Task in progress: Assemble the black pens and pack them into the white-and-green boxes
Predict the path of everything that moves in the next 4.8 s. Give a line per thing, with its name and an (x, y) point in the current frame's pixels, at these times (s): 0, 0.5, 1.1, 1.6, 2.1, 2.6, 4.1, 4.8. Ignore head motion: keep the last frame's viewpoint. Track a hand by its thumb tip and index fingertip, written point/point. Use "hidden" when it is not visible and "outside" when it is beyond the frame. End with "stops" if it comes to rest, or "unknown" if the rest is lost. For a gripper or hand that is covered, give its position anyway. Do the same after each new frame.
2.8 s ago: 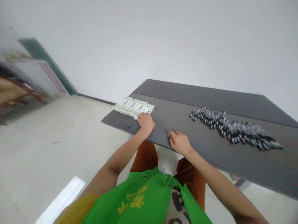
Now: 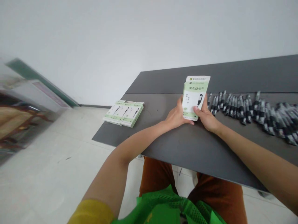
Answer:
white-and-green pen box: (195, 98) (194, 95) (191, 97) (194, 90) (196, 90) (209, 92) (189, 101) (243, 88)
left hand: (196, 122)/(183, 92) (197, 121)/(185, 99) (194, 121)/(185, 105) (189, 112)/(183, 106) (190, 112)/(185, 108) (189, 113)/(185, 110) (172, 105)/(168, 107) (212, 106)/(203, 106)
right hand: (193, 105)/(201, 88) (195, 106)/(201, 88) (195, 109)/(197, 92) (196, 107)/(205, 90) (197, 105)/(203, 93) (206, 104)/(204, 104) (219, 109)/(212, 109) (236, 100)/(227, 98)

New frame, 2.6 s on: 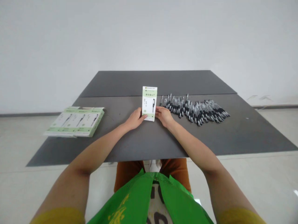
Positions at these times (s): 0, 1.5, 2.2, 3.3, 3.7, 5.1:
white-and-green pen box: (149, 103) (137, 111) (153, 110) stops
bunch of black pens: hidden hidden hidden (160, 109) (171, 104) (184, 102)
left hand: (146, 116)/(144, 114) (132, 110)/(129, 111) (162, 108)/(157, 109) (157, 105)/(155, 109) (157, 106)/(163, 100) (167, 102)/(165, 101)
right hand: (157, 108)/(156, 108) (164, 111)/(161, 112) (172, 105)/(168, 104) (163, 112)/(159, 106) (170, 106)/(168, 105) (181, 100)/(177, 100)

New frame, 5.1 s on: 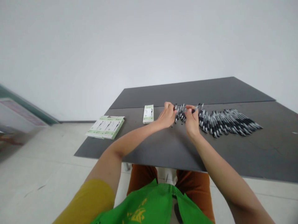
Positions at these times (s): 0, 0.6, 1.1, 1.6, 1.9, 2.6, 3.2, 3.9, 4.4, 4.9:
bunch of black pens: (193, 110) (200, 113) (197, 117) (184, 114) (173, 120) (193, 120) (197, 119) (186, 126) (191, 121) (183, 121)
black pen: hidden (178, 112) (169, 112) (169, 124) hidden hidden hidden hidden hidden hidden
left hand: (176, 111)/(175, 110) (180, 113)/(174, 111) (166, 118)/(164, 117) (162, 124)/(161, 123) (168, 118)/(166, 120) (172, 115)/(180, 110) (175, 114)/(178, 115) (179, 121)/(179, 119) (175, 107)/(176, 107) (178, 110)/(182, 109)
right hand: (189, 109)/(186, 109) (197, 110)/(196, 108) (210, 109)/(203, 108) (179, 113)/(177, 108) (169, 120)/(168, 111) (204, 105)/(197, 113) (209, 104)/(201, 112) (192, 113)/(189, 116) (196, 112)/(196, 116) (190, 113)/(189, 114)

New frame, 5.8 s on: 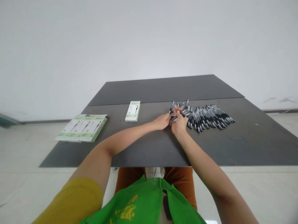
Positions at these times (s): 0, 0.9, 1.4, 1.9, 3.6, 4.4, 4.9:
bunch of black pens: (178, 116) (168, 120) (162, 119) (163, 122) (166, 117) (169, 113) (168, 110)
left hand: (170, 116)/(170, 119) (168, 131)/(172, 126) (167, 131)/(170, 126) (164, 130)/(165, 132) (168, 123)/(168, 116) (165, 122)/(166, 115) (166, 124)/(163, 115)
right hand: (177, 110)/(179, 110) (164, 113)/(162, 111) (158, 117)/(165, 113) (160, 117)/(168, 119) (163, 110)/(161, 115) (165, 110)/(161, 114) unknown

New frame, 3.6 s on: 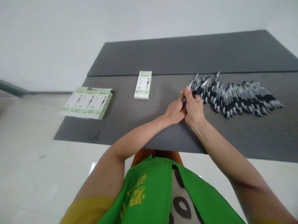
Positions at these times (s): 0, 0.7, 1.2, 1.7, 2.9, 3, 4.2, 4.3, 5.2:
bunch of black pens: (190, 95) (195, 89) (194, 85) hidden (188, 103) (190, 102) (220, 93) (216, 92) (197, 99)
black pen: hidden hidden hidden hidden hidden hidden (194, 81) (189, 80) (190, 90)
left hand: (190, 103)/(191, 94) (186, 101)/(187, 91) (187, 104)/(183, 92) (185, 103)/(175, 89) (165, 133)/(167, 131) (158, 104)/(155, 96) (193, 87)/(187, 83) (187, 86)/(181, 83) (196, 92)/(193, 85)

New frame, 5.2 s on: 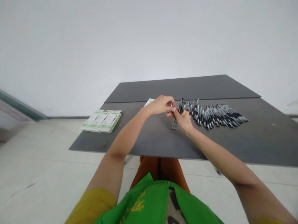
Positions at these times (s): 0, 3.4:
left hand: (176, 110)/(175, 106) (175, 124)/(171, 106)

